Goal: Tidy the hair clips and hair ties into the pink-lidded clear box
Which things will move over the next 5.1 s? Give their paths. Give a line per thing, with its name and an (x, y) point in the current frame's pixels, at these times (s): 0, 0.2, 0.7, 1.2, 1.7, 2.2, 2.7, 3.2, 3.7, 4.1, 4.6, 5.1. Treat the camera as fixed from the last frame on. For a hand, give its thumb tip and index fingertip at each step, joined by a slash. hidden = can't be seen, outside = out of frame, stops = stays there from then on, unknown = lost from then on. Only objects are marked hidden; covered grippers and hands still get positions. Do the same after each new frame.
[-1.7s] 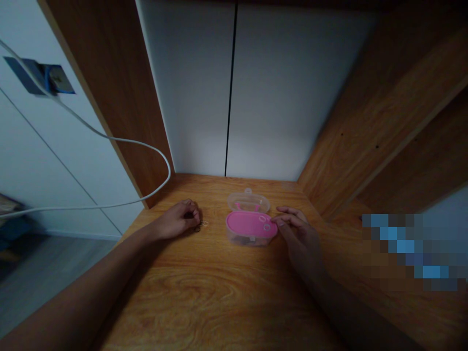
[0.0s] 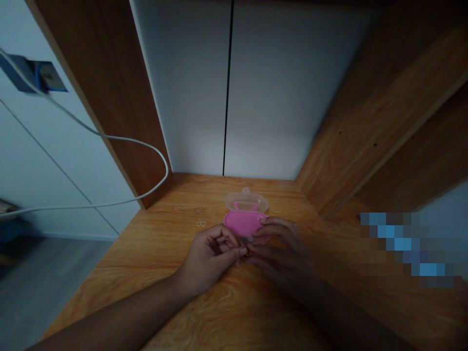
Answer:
clear box with pink lid: (246, 224) (246, 224) (246, 224) (246, 224) (249, 226) (253, 239) (248, 228) stops
small black hair tie: (244, 256) (246, 256) (245, 255) (245, 254) (266, 221) (259, 228) (250, 220) stops
left hand: (248, 251)/(235, 250) (250, 255)/(235, 252) (252, 261)/(234, 256) (243, 247)/(236, 250) (235, 243)/(241, 221) (244, 257)/(246, 231) (233, 245)/(234, 217) (198, 229)/(203, 220) (199, 222)/(196, 225) (203, 221)/(203, 220) (204, 220)/(207, 224) (205, 218)/(207, 221)
right hand: (249, 258)/(248, 248) (248, 260)/(247, 250) (247, 263)/(245, 253) (251, 256)/(251, 250) (265, 225)/(265, 220) (259, 229)/(260, 224) (254, 236)/(258, 215) (251, 244)/(252, 220) (258, 241)/(259, 217) stops

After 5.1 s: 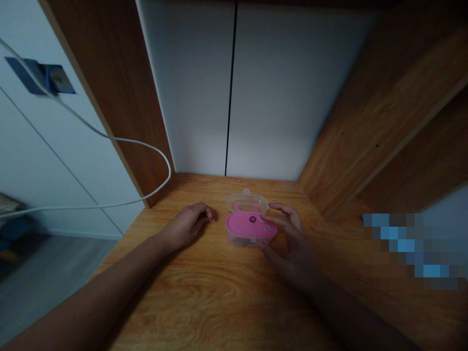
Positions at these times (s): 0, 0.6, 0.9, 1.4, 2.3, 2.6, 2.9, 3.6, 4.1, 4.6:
small pale hair ties: (213, 220) (253, 253) (252, 247) (254, 247) (255, 243) (256, 248) (255, 251) (252, 249) (251, 249) (261, 232)
left hand: (208, 217)/(210, 220) (242, 258)/(245, 269) (245, 252)/(244, 259) (248, 254)/(251, 246) (242, 246)/(243, 243) (245, 252)/(247, 252) (245, 255)/(243, 258) (244, 253)/(243, 255) (248, 253)/(242, 255) (236, 239)/(230, 216)
right hand: (263, 241)/(262, 220) (255, 253)/(254, 248) (255, 250)/(253, 249) (256, 250)/(255, 244) (257, 247)/(264, 244) (255, 251)/(255, 246) (251, 254)/(252, 248) (252, 252)/(250, 246) (251, 253)/(250, 247) (262, 233)/(262, 230)

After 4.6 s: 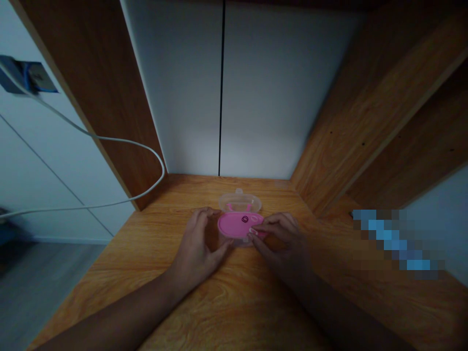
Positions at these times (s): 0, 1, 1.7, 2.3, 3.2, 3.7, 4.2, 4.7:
clear box with pink lid: (241, 228) (245, 230) (243, 229) (241, 227) (236, 239) (237, 244) stops
left hand: (228, 239)/(222, 217) (231, 247)/(223, 208) (230, 245)/(218, 204) (228, 243)/(221, 207) (240, 258)/(232, 220) (240, 265)/(237, 225) stops
right hand: (253, 233)/(254, 230) (264, 218)/(268, 201) (246, 246)/(279, 192) (248, 240)/(244, 218) (242, 258)/(235, 231) (238, 281)/(234, 232) stops

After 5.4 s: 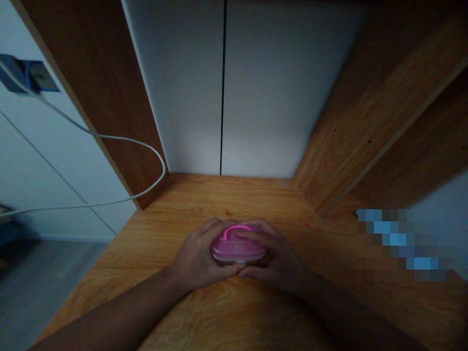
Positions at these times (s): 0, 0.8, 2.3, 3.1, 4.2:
clear box with pink lid: (239, 245) (239, 246) (239, 245) (241, 236) (311, 202)
left hand: (241, 265)/(240, 226) (241, 266)/(240, 227) (241, 265)/(240, 227) (241, 259)/(227, 210) (221, 227)/(218, 210)
right hand: (240, 278)/(236, 233) (240, 280)/(236, 234) (241, 279)/(238, 234) (246, 254)/(241, 226) (305, 204)/(318, 196)

